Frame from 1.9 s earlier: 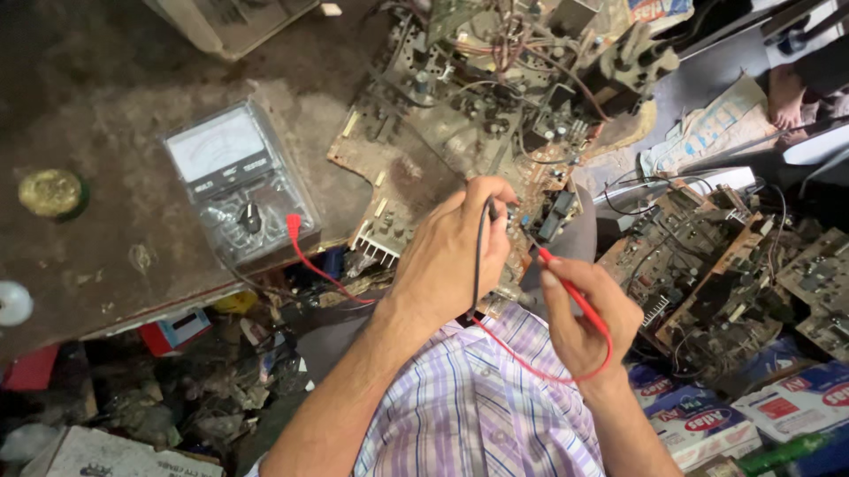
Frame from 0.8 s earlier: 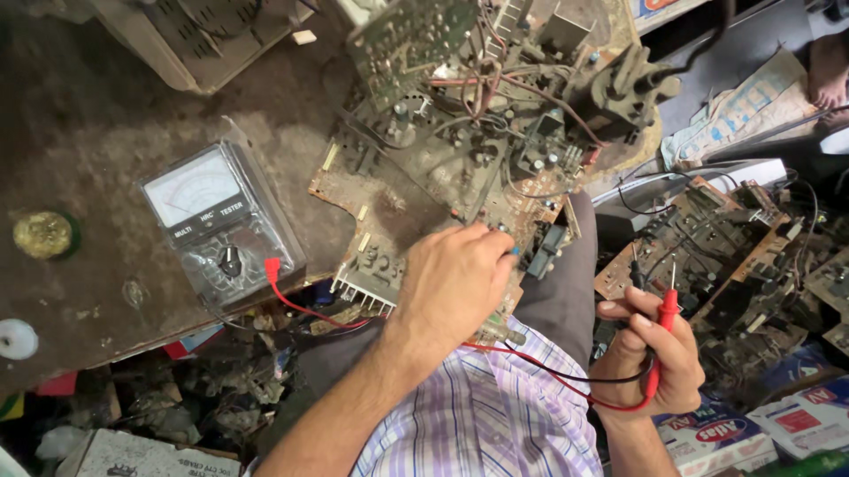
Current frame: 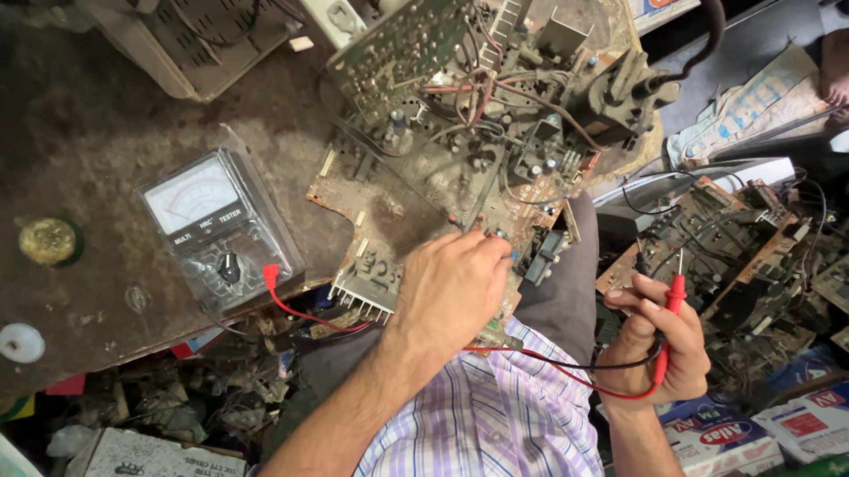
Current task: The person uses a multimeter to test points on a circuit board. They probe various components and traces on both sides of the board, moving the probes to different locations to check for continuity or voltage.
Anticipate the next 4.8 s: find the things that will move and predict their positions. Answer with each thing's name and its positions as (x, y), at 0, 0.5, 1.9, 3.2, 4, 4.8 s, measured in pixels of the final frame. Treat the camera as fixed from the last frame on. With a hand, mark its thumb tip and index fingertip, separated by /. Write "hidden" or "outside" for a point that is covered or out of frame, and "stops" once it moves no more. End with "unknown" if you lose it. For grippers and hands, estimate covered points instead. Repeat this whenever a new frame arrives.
red test probe: (671, 313) (668, 318) (615, 403) (508, 385) (656, 280) (651, 277)
black test probe: (645, 273) (639, 278) (550, 353) (484, 404) (262, 294) (401, 253)
left hand: (506, 262)/(501, 257) (506, 251)/(490, 240) (485, 382)/(493, 363) (467, 381)/(472, 374) (290, 281)/(283, 257) (428, 233)/(410, 214)
right hand: (638, 324)/(651, 303) (637, 329)/(650, 307) (591, 424)/(591, 386) (486, 434)/(490, 393) (652, 315)/(665, 263) (642, 303)/(667, 262)

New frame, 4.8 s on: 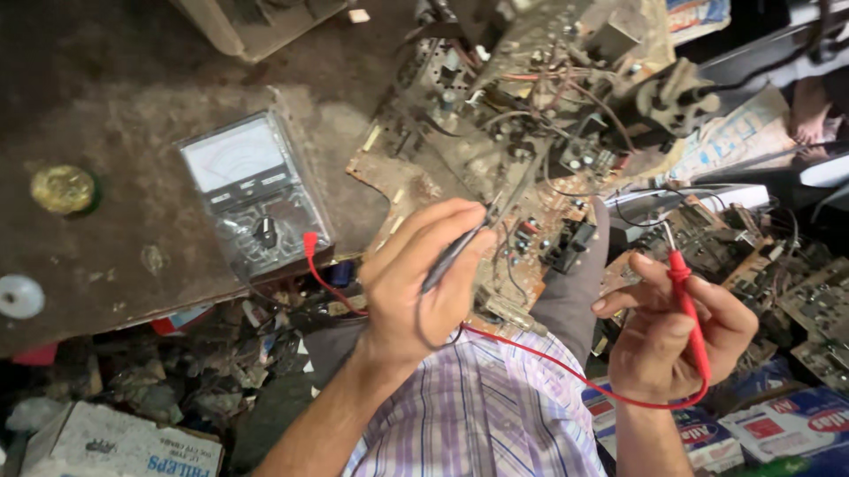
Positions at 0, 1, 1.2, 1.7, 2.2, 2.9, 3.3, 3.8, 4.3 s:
red test probe: (687, 299) (615, 252) (614, 240) (589, 273) (585, 304) (601, 309) (591, 283) (588, 290) (592, 298)
black test probe: (454, 252) (467, 255) (468, 251) (433, 217) (440, 214) (519, 230) (509, 232) (491, 226) (496, 221)
left hand: (482, 234)/(469, 213) (489, 241)/(479, 225) (491, 243)/(482, 227) (463, 203)/(453, 190) (479, 189)/(473, 173) (536, 231)/(528, 212) (527, 231)/(517, 216) (514, 226)/(502, 209) (519, 222)/(503, 208)
right hand: (680, 324)/(701, 287) (561, 275)/(602, 241) (553, 273)/(600, 235) (524, 285)/(575, 261) (549, 312)/(575, 291) (578, 295)/(595, 282) (567, 269)/(581, 260) (566, 272)/(577, 269) (567, 284)/(578, 277)

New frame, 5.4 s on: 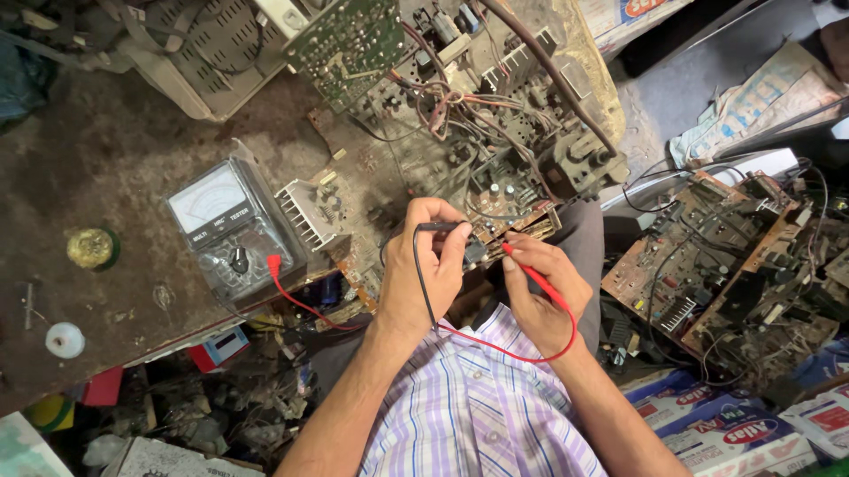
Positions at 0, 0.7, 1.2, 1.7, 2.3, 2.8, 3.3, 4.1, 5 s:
red test probe: (533, 274) (528, 274) (527, 276) (529, 276) (541, 292) (482, 279) (489, 292) (448, 209) (440, 213)
black test probe: (442, 227) (444, 229) (445, 230) (448, 228) (413, 316) (532, 273) (566, 286) (600, 294) (549, 291)
left hand: (465, 226)/(450, 217) (467, 229)/(452, 221) (467, 229)/(452, 218) (469, 230)/(454, 220) (442, 286)/(443, 279) (559, 350)/(591, 297) (505, 339)/(528, 286) (460, 211)/(463, 202) (453, 211)/(455, 210)
right hand: (509, 256)/(516, 254) (504, 256)/(511, 252) (503, 256)/(511, 254) (505, 257)/(513, 252) (540, 311)/(514, 275) (552, 401)/(511, 302) (543, 320)/(519, 307) (613, 301)/(613, 266) (536, 284)/(535, 273)

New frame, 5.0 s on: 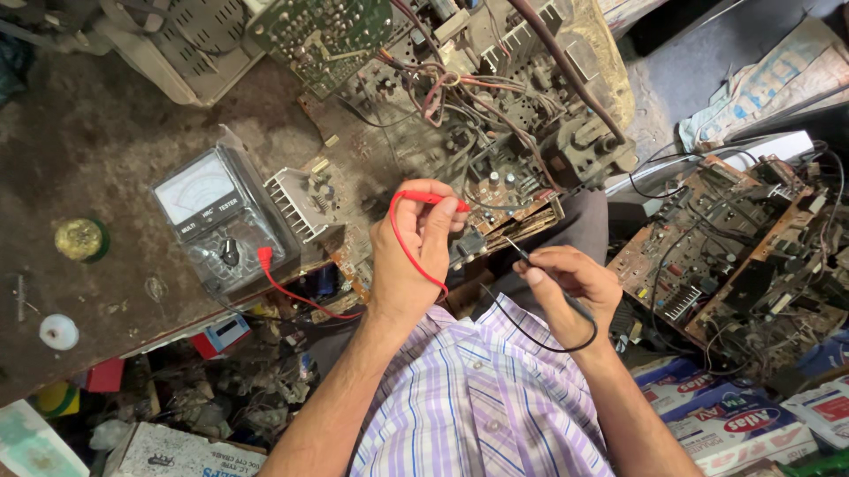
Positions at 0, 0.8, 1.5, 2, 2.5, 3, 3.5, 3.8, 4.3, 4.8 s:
red test probe: (435, 200) (436, 199) (437, 197) (436, 196) (452, 215) (455, 215) (458, 216) (459, 216) (455, 213) (443, 210)
black test probe: (549, 280) (524, 266) (526, 265) (525, 265) (589, 241) (589, 239) (587, 234) (586, 234) (594, 257) hidden
left hand: (449, 199)/(450, 197) (448, 200)/(449, 197) (450, 199)/(449, 197) (449, 198)/(449, 196) (463, 216)/(464, 205) (468, 218)/(469, 208) (473, 220)/(471, 212) (475, 221)/(473, 213) (469, 216)/(468, 207) (455, 213)/(459, 205)
right hand: (535, 273)/(535, 262) (501, 247)/(511, 245) (500, 247)/(509, 245) (500, 247)/(508, 243) (569, 218)/(577, 216) (569, 214)/(572, 210) (567, 210)/(572, 209) (566, 210)/(571, 209) (564, 225)/(572, 222) outside

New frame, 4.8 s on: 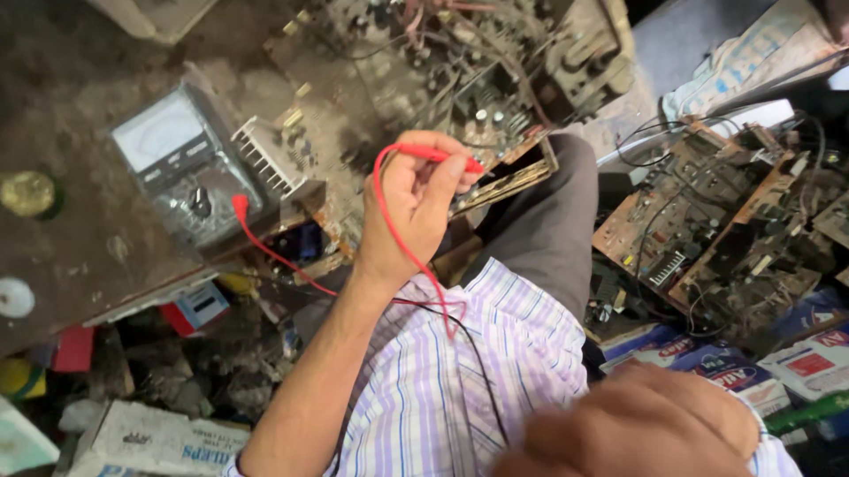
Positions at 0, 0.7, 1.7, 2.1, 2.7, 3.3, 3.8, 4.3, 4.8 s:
red test probe: (443, 158) (439, 162) (436, 146) (442, 147) (448, 147) (446, 147) (445, 146) (439, 141) (453, 249)
black test probe: hidden hidden (553, 228) (563, 217) (556, 207) (546, 200) (545, 201) (536, 202) (564, 252)
left hand: (456, 160)/(459, 153) (455, 163)/(457, 159) (446, 146)/(447, 143) (451, 146)/(450, 145) (456, 149)/(453, 146) (455, 150)/(452, 146) (454, 148)/(452, 146) (453, 144)/(448, 142) (488, 238)/(487, 219)
right hand: (479, 426)/(472, 420) (506, 437)/(466, 417) (525, 220)/(540, 204) (531, 208)/(536, 193) (522, 199)/(526, 189) (514, 195)/(520, 180) (510, 193)/(519, 180) (505, 191)/(514, 177) (552, 206)/(552, 188)

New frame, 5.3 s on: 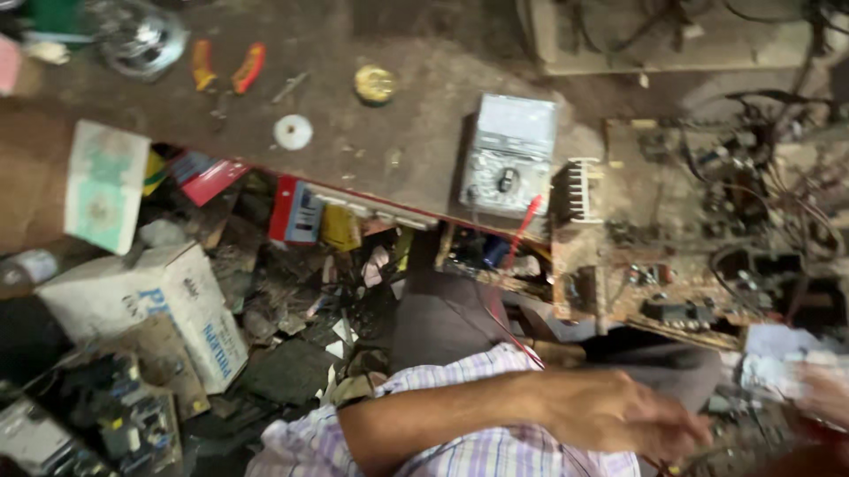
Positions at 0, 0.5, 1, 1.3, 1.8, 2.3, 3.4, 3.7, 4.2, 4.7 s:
red test probe: (707, 359) (672, 356) (641, 354) (558, 297) (458, 50) (492, 13) stops
black test probe: (720, 395) (680, 359) (640, 324) (571, 319) (442, 51) (451, 39) stops
analog multimeter: (511, 156) (511, 156) (511, 156) (511, 156) (511, 156) (551, 129) (491, 44) stops
large dusty circuit board: (703, 232) (703, 232) (703, 232) (703, 232) (703, 232) (703, 232) (703, 232) (703, 232) (700, 249) (738, 218)
left hand: (666, 447)/(688, 446) (619, 367)/(628, 374) (568, 252)/(591, 283) (520, 259)/(500, 225) (517, 278)/(516, 269) (553, 197)/(551, 170) (513, 104)/(507, 73) (542, 213)/(533, 191) (533, 333)/(540, 311) (573, 321)/(582, 297)
right hand: (727, 414)/(725, 387) (701, 354)/(701, 343) (612, 356)/(638, 345) (548, 286)/(570, 280) (479, 59)/(477, 31) (564, 240)/(585, 163) outside/(661, 444) (636, 449)/(660, 431) (626, 436)/(642, 426) (622, 431)/(638, 421)

